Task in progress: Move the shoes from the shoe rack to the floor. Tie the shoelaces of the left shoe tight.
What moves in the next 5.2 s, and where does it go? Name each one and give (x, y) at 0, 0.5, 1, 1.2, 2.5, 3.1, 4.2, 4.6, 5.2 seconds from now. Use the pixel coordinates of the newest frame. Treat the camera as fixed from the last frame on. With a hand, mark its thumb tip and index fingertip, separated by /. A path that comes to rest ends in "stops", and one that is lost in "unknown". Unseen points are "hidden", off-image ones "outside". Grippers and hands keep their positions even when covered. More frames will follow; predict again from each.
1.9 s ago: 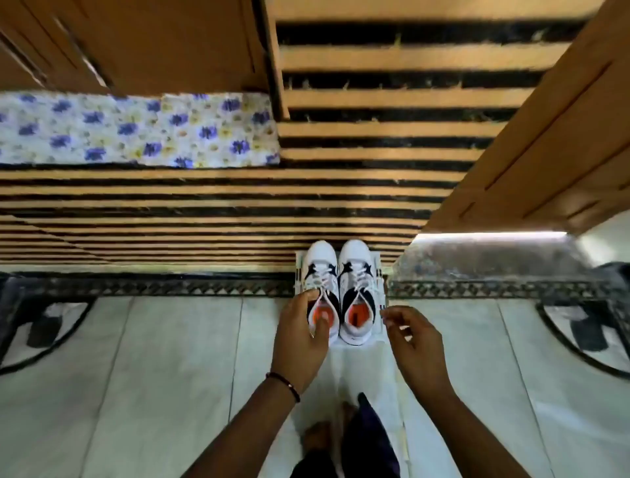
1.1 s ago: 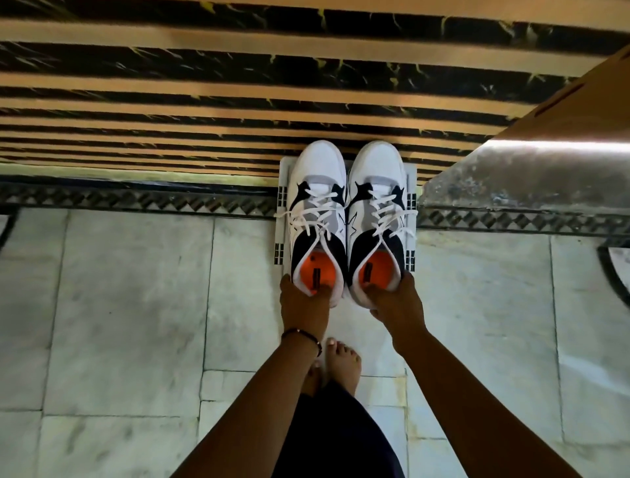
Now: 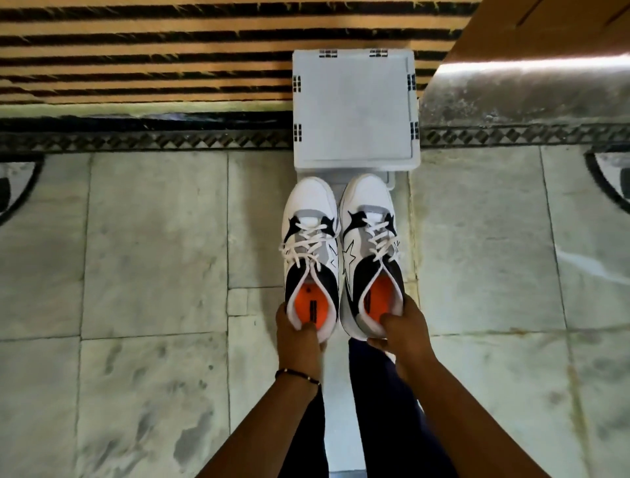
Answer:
white and black sneaker with orange insole: (311, 256) (323, 279) (327, 277) (329, 281) (328, 286) (327, 289) stops
white and black sneaker with orange insole: (371, 254) (355, 278) (355, 267) (355, 271) (356, 282) stops
left hand: (313, 321)/(306, 296) (323, 306)/(317, 294) (335, 299)/(323, 288) (340, 300)/(323, 289) (324, 271)/(318, 265) (325, 259)/(329, 260) (338, 239)/(338, 243) (340, 258)/(346, 258) (338, 252)/(342, 251)
right hand: (383, 319)/(382, 294) (364, 303)/(362, 290) (358, 291)/(365, 276) (355, 291)/(365, 279) (327, 279)/(326, 275) (335, 265)/(332, 273) (335, 243)/(334, 248) (341, 238)/(335, 243) (337, 250)/(333, 252)

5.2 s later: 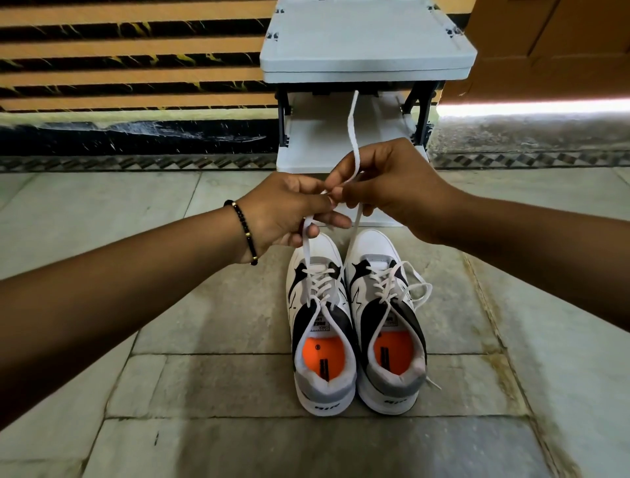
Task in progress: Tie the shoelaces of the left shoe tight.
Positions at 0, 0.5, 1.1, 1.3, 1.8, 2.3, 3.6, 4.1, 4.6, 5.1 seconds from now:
left hand: (338, 203)/(347, 200) (284, 168)/(297, 167) (263, 263)/(266, 259) (290, 257)/(296, 250) (305, 258)/(313, 253) (267, 276)/(272, 278) (312, 316)/(304, 309) (291, 296)/(293, 293) (285, 295)/(285, 295) (296, 275)/(305, 287)
right hand: (336, 194)/(328, 191) (359, 170)/(349, 183) (398, 245)/(392, 221) (341, 251)/(338, 238) (322, 259)/(322, 260) (381, 285)/(378, 290) (332, 304)/(329, 306) (347, 298)/(345, 301) (353, 302)/(352, 306) (324, 270)/(321, 277)

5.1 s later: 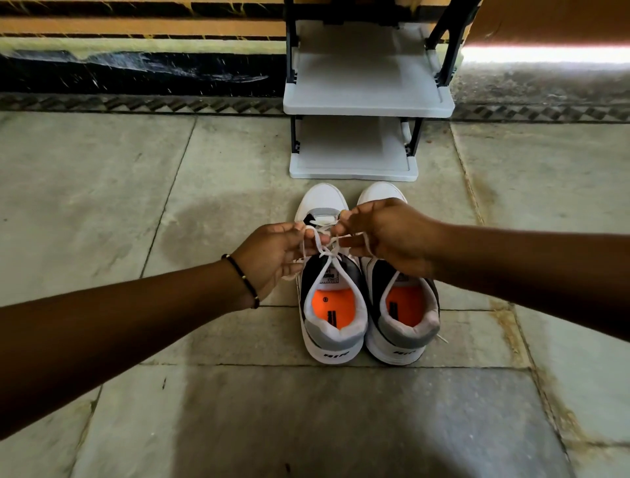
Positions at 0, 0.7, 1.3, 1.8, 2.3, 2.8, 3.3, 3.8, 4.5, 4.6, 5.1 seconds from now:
left hand: (307, 224)/(317, 236) (315, 236)/(328, 234) (330, 238)/(328, 233) (321, 223)/(320, 231) (327, 243)/(330, 224) (324, 228)/(331, 236) (324, 252)/(322, 230) (332, 248)/(326, 226) (331, 240)/(336, 229) (328, 243)/(335, 227) (329, 237)/(324, 222)
right hand: (338, 219)/(334, 226) (339, 241)/(321, 230) (329, 248)/(316, 236) (333, 242)/(334, 240) (334, 240)/(328, 240) (333, 235)/(323, 232) (325, 248)/(321, 240) (330, 251)/(338, 254) (326, 246)/(336, 251) (327, 249)/(337, 253) (335, 250)/(338, 249)

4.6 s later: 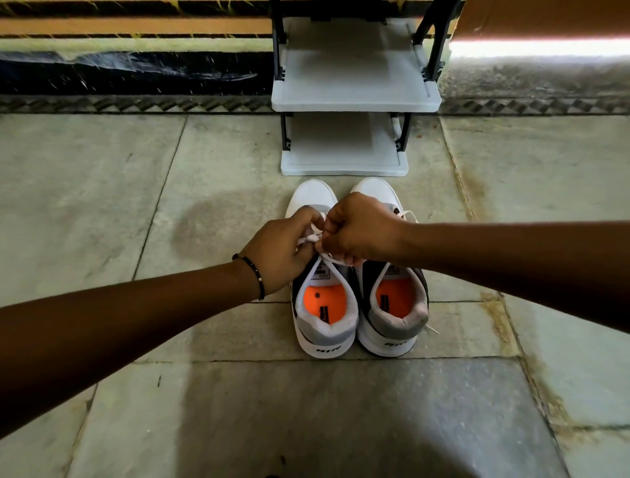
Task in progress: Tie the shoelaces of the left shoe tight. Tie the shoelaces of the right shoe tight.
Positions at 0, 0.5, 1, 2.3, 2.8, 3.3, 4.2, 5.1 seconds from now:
white and black sneaker with orange insole: (388, 268) (388, 268) (388, 268) (393, 266) (409, 268) (410, 269) (411, 270) (418, 269)
left hand: (317, 237)/(324, 222) (318, 232)/(314, 217) (305, 228)/(307, 224) (339, 212)/(336, 209) (377, 229)/(372, 232) (404, 213)/(396, 204) (368, 203)/(390, 200) (400, 221)/(408, 222)
right hand: (317, 244)/(327, 247) (325, 244)/(327, 244) (321, 245)/(332, 244) (416, 246)/(421, 257) (397, 241)/(402, 242) (406, 234)/(402, 231) (391, 204)/(390, 217) (395, 195)/(395, 200)

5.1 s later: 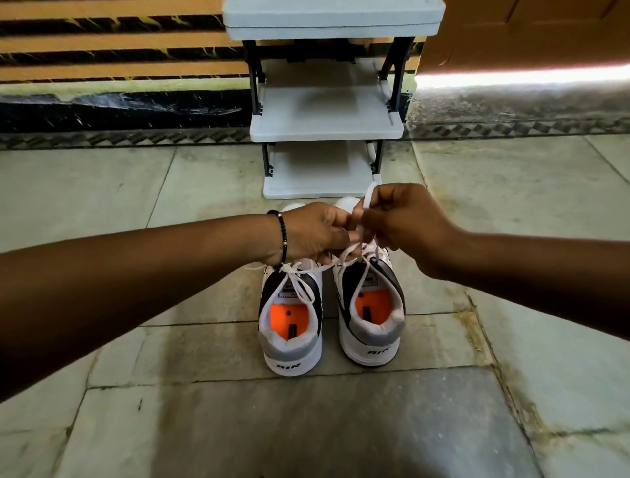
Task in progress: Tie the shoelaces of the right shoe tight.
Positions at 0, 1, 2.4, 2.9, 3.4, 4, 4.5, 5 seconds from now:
left hand: (363, 238)/(370, 239) (313, 184)/(325, 187) (345, 240)/(351, 238) (345, 225)/(349, 247) (354, 227)/(368, 229) (366, 240)/(362, 227) (358, 234)/(350, 236) (358, 246)/(354, 236)
right hand: (357, 214)/(356, 219) (382, 189)/(391, 201) (383, 254)/(379, 262) (380, 229)/(375, 240) (368, 235)/(355, 229) (362, 240)/(358, 239) (365, 243)/(364, 241) (369, 242)/(359, 242)

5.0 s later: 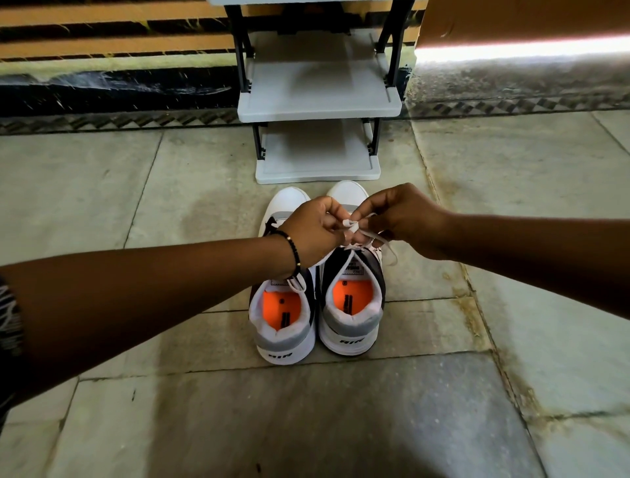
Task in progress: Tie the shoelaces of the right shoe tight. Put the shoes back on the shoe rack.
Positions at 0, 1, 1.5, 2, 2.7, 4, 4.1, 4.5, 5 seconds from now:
white and black sneaker with orange insole: (283, 280) (283, 280) (283, 280) (283, 280) (283, 280) (287, 265) (289, 258) (296, 251) (286, 243)
white and black sneaker with orange insole: (350, 267) (350, 267) (350, 267) (350, 267) (350, 266) (350, 260) (350, 253) (355, 248) (348, 243)
left hand: (353, 232)/(348, 221) (349, 240)/(350, 222) (347, 221)/(354, 224) (337, 211)/(352, 211) (296, 220)/(312, 225) (292, 275)/(284, 265) (296, 272)/(284, 259) (298, 283)/(286, 261) (295, 274)/(277, 250)
right hand: (364, 227)/(354, 227) (354, 236)/(351, 232) (351, 227)/(355, 224) (357, 219)/(342, 206) (395, 244)/(389, 247) (366, 270)/(358, 259) (356, 264)/(352, 248) (367, 268)/(359, 230) (353, 244)/(368, 225)

